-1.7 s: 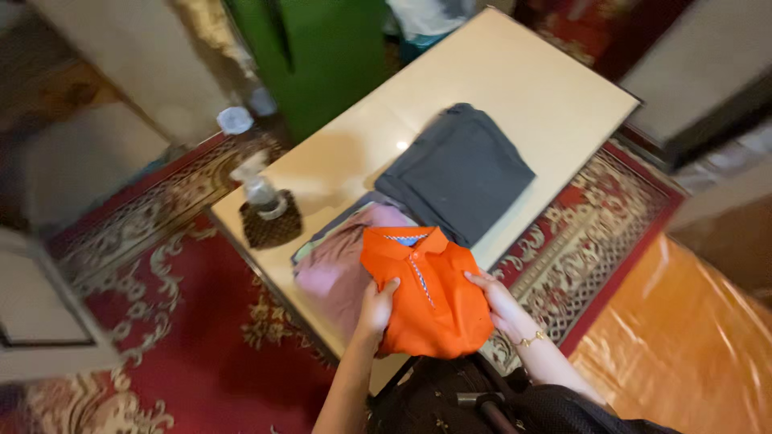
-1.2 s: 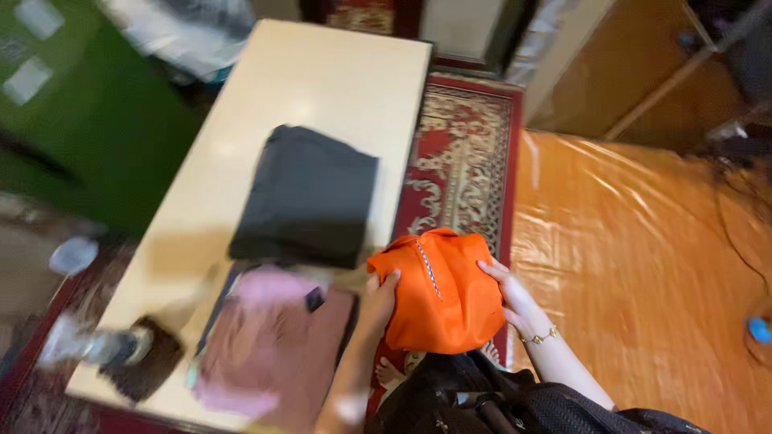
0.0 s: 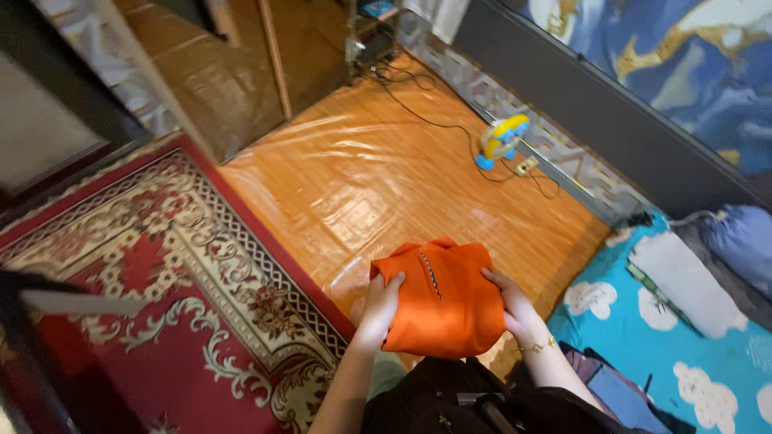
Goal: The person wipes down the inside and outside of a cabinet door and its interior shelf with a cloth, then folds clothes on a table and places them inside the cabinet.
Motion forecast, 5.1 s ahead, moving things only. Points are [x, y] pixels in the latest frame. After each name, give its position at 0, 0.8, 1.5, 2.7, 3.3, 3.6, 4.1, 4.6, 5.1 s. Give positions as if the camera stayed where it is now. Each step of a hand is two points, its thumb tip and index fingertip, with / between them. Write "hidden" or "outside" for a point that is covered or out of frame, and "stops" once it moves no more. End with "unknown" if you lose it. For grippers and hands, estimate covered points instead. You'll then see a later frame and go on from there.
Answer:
orange polo shirt: [439, 300] [455, 190] [477, 88] outside outside outside outside outside outside
left hand: [401, 274]/[402, 270] [423, 160]/[431, 167] [448, 73]/[454, 80] outside outside outside outside outside outside
right hand: [485, 270]/[469, 263] [497, 169]/[483, 172] [503, 64]/[486, 73] outside outside outside outside outside outside

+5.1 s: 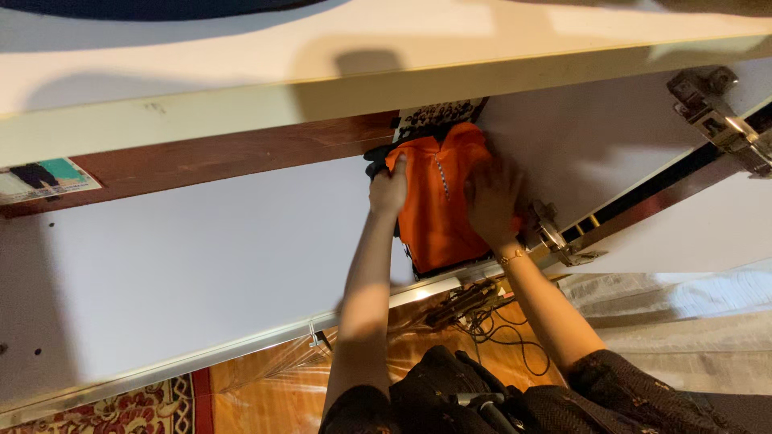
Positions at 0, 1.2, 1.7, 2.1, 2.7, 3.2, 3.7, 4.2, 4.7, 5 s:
orange polo shirt: [444, 197] [448, 205] [439, 208] [446, 202] [449, 205] [444, 203] [431, 211] [421, 236] stops
left hand: [405, 157]/[397, 178] [447, 217]/[428, 200] [468, 166]/[479, 150] [468, 141]/[467, 136] [411, 175]/[377, 164] [401, 164]/[382, 166] [477, 249]/[461, 212] [449, 304]/[418, 271] [433, 364]/[395, 330] [420, 430]/[370, 407]
right hand: [477, 188]/[481, 171] [476, 216]/[476, 190] [490, 245]/[499, 224] [497, 245]/[497, 230] [488, 243]/[490, 220] [468, 163]/[470, 164] [459, 193]/[437, 176] [479, 235]/[483, 213] [465, 331]/[485, 296] [465, 403]/[459, 387]

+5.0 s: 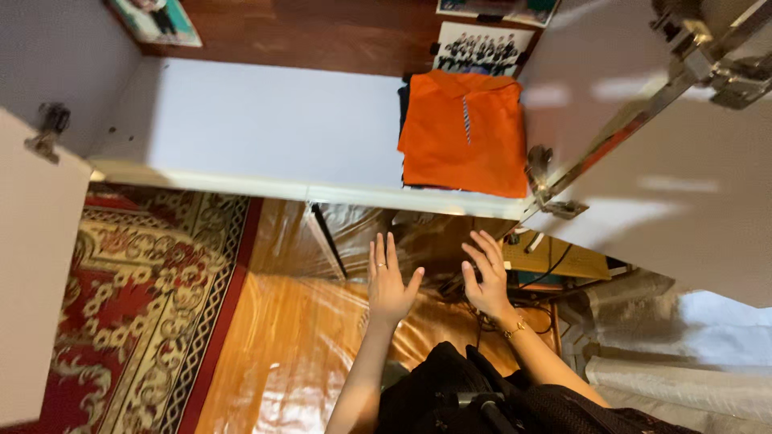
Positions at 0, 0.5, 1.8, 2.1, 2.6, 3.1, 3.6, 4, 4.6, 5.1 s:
left hand: [422, 269]/[388, 233] [327, 353]/[280, 333] outside outside outside outside outside outside outside outside
right hand: [466, 263]/[465, 246] [374, 328]/[367, 324] outside outside outside outside outside outside outside outside

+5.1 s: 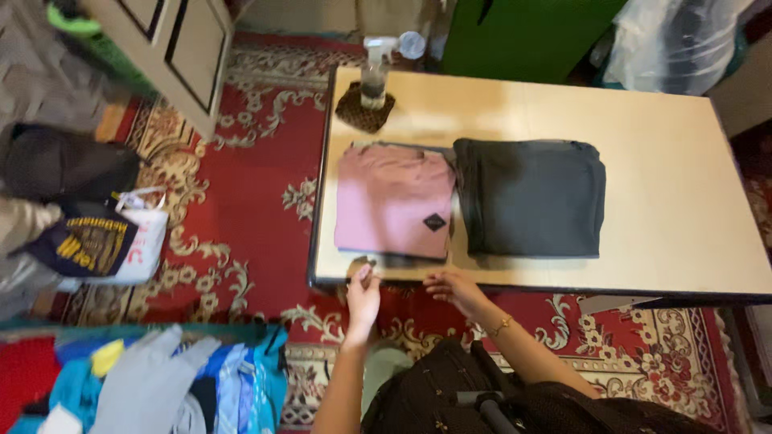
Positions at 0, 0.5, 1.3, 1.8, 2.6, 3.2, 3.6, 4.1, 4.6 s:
pink T-shirt with black diamond patch: [394, 200] [394, 200] [411, 231] [422, 223] [406, 231] [434, 251] [502, 297] outside outside
left hand: [377, 273]/[369, 265] [390, 275]/[395, 260] [409, 292]/[413, 277] [380, 256]/[396, 256] [386, 228]/[383, 223] [407, 214]/[407, 212] [466, 226]/[469, 233] [553, 383]/[567, 379] outside
right hand: [440, 275]/[429, 277] [414, 275]/[406, 281] [395, 240]/[384, 233] [427, 230]/[420, 222] [468, 232]/[462, 225] [486, 248]/[477, 244] [568, 331]/[558, 320] outside outside

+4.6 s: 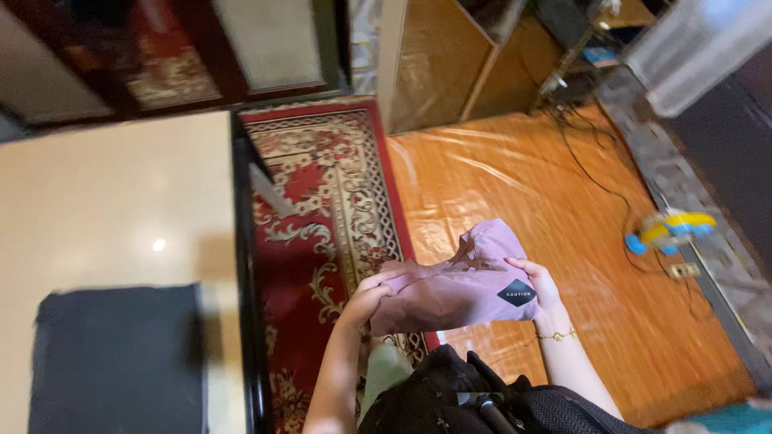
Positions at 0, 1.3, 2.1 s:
pink T-shirt with black diamond patch: [452, 291] [599, 186] [648, 84]
left hand: [393, 289]/[403, 270] [562, 161]/[572, 146] [628, 82]/[624, 67]
right hand: [511, 261]/[496, 256] [661, 202]/[641, 197] [677, 74]/[661, 81]

